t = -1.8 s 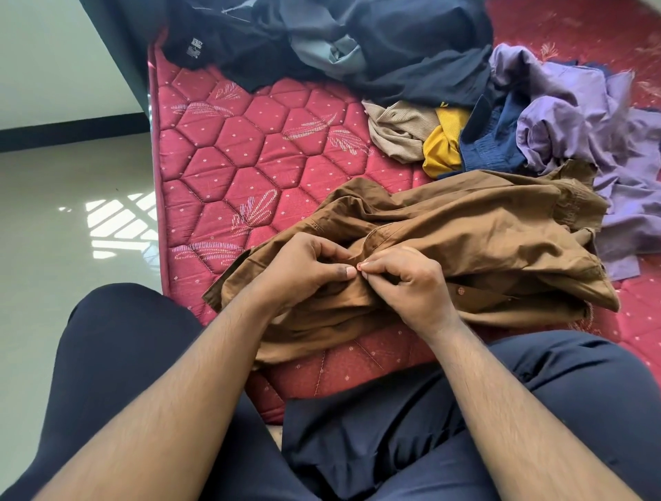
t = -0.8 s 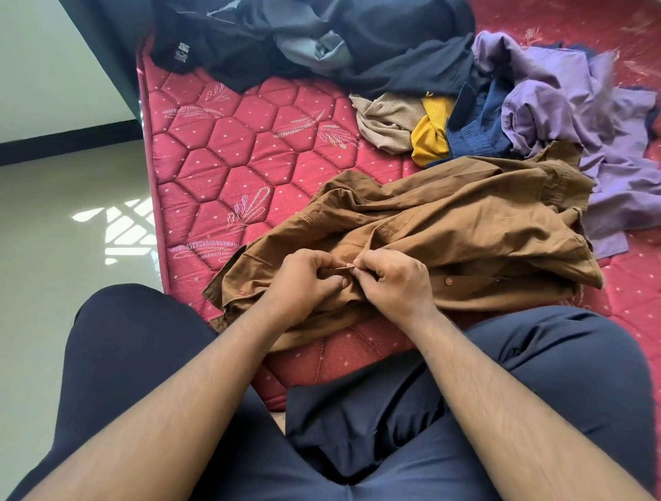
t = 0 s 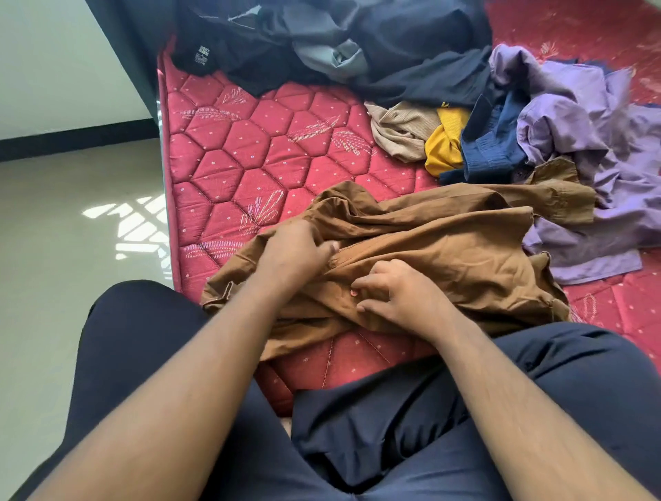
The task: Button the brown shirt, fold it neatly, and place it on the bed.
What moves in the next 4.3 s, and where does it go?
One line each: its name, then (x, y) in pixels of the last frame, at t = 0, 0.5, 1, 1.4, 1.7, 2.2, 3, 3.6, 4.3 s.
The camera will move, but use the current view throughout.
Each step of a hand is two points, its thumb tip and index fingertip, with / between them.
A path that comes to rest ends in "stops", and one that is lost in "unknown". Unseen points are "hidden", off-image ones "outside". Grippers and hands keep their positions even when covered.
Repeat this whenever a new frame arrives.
left hand: (336, 244)/(319, 252) (333, 275)/(334, 280) (338, 280)/(349, 279) (339, 280)/(350, 278) (332, 281)/(349, 280) (348, 285)/(351, 279) (353, 285)/(345, 275) (353, 286)/(351, 288) (323, 291)/(321, 300)
right hand: (356, 307)/(349, 289) (361, 265)/(353, 261) (356, 280)/(351, 276) (357, 285)/(355, 282) (357, 286)/(355, 284) (358, 282)/(354, 278) (362, 279)/(373, 287) (358, 286)/(369, 267) (360, 255)/(347, 251)

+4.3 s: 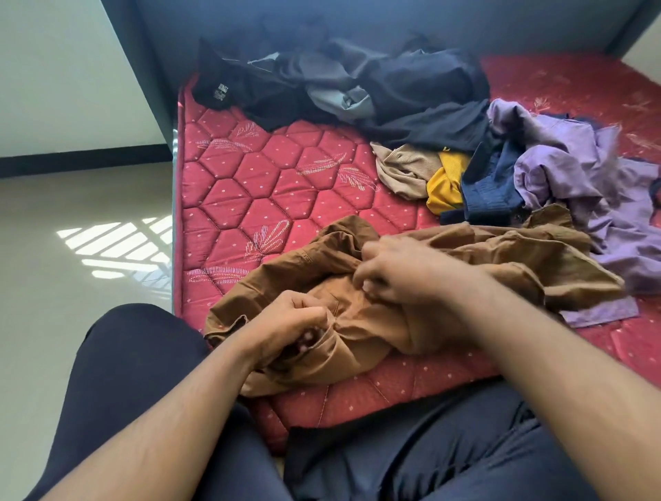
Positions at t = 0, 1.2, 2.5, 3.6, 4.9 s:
brown button-up shirt: (398, 300) (388, 286) (387, 292) (388, 295) (388, 306)
left hand: (326, 325)/(323, 333) (340, 291)/(344, 289) (346, 299)/(349, 296) (362, 309)/(363, 306) (346, 276)/(332, 294)
right hand: (364, 290)/(351, 285) (372, 303)/(367, 299) (364, 302)/(358, 299) (370, 300)/(368, 297) (374, 293)/(371, 288)

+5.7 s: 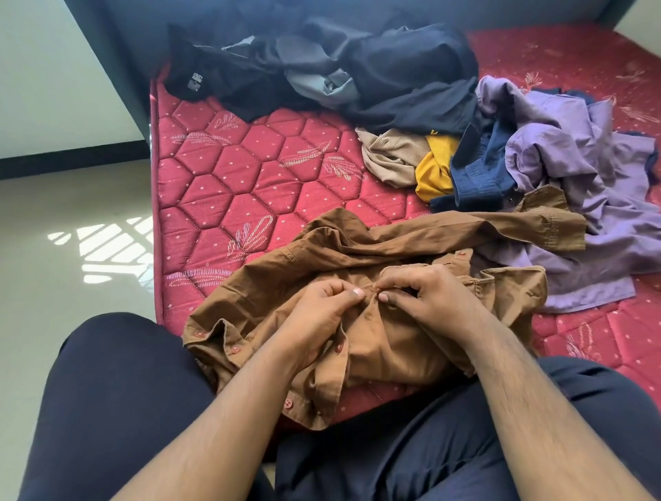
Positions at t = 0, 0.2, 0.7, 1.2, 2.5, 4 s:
brown button-up shirt: (372, 305) (373, 308) (371, 312) (372, 311) (364, 306) outside
left hand: (362, 291)/(367, 300) (361, 292)/(366, 296) (362, 302)/(371, 295) (358, 307)/(365, 295) (307, 249)/(339, 239) unknown
right hand: (381, 296)/(373, 290) (378, 299)/(367, 293) (373, 295)/(368, 291) (370, 299)/(361, 283) (408, 293)/(406, 276) outside

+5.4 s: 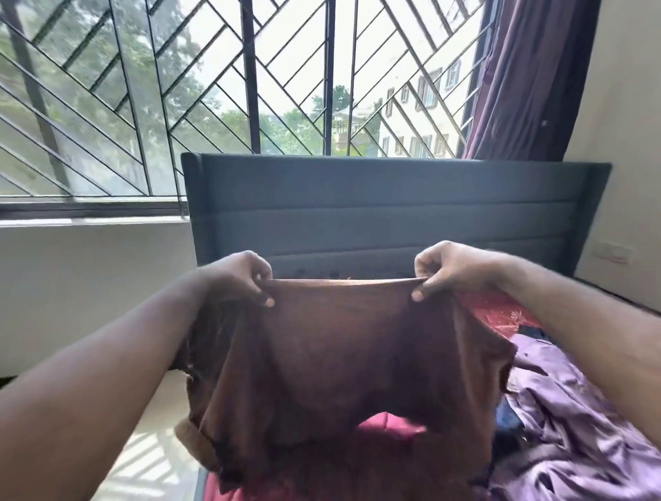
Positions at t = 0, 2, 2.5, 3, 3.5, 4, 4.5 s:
brown button-up shirt: (346, 377) (336, 286) (343, 282) (354, 404) (353, 306) (355, 435) (346, 424)
blue denim garment: (506, 429) (506, 429) (506, 429) (506, 429) (506, 429) (506, 429) (501, 396)
left hand: (272, 306)/(264, 295) (376, 168)/(368, 136) (277, 126)/(280, 119) (298, 221)/(313, 201) (257, 232)/(258, 222) outside/(294, 494) (428, 453)/(421, 418)
right hand: (418, 300)/(432, 284) (394, 456)/(409, 447) (396, 389)/(396, 391) (433, 422)/(425, 417) (509, 310)/(491, 300) outside (525, 468)/(505, 424)

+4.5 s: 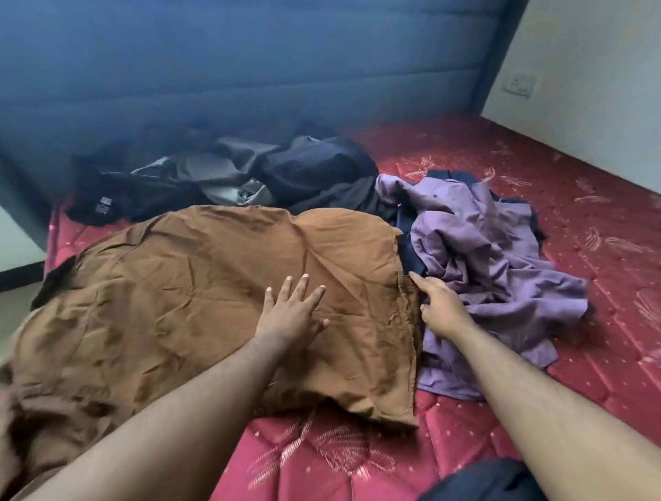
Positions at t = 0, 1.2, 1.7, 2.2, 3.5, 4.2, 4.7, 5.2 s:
brown button-up shirt: (227, 310) (233, 314) (243, 375) (253, 371) (249, 372) (273, 348) (264, 338) (259, 352)
lavender shirt: (485, 274) (489, 238) stops
blue denim garment: (409, 243) (426, 196) stops
left hand: (328, 318)/(321, 283) (239, 361)/(212, 334) outside/(176, 452) (239, 443)/(224, 393) (276, 358)/(267, 323) (225, 250)/(247, 236) (248, 227)/(207, 239) (193, 251)/(189, 247)
right hand: (425, 308)/(409, 271) (365, 363)/(396, 347) (448, 387)/(439, 372) (373, 358)/(401, 335) (355, 346)/(363, 319) (343, 238)/(328, 230) (384, 231)/(377, 233) (389, 296)/(385, 294)

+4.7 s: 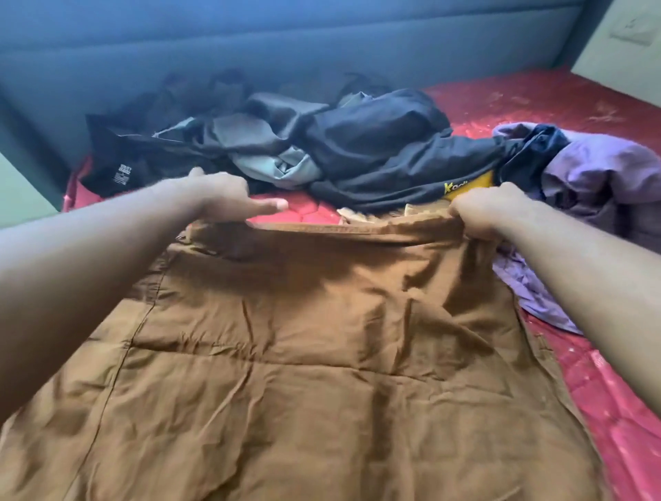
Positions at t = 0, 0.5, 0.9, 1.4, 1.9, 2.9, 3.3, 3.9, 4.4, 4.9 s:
brown button-up shirt: (299, 362) (294, 388) (277, 365) (268, 386) (297, 369) (327, 356) (330, 354) (323, 360) (291, 364) (304, 412)
left hand: (283, 213)/(229, 226) (212, 241)/(206, 236) (256, 197)/(249, 149) (354, 429)/(335, 353) (391, 413)/(355, 355) (412, 362)/(387, 316) (413, 362)/(388, 313) (413, 359)/(390, 312) (373, 385)/(350, 327) outside/(170, 444)
right hand: (467, 225)/(456, 226) (479, 323)/(475, 321) (414, 301)/(411, 288) (517, 381)/(510, 372) (571, 368)/(575, 351) (499, 321)/(506, 295) (549, 326)/(537, 301) (560, 323)/(560, 319) (533, 389)/(554, 364) outside

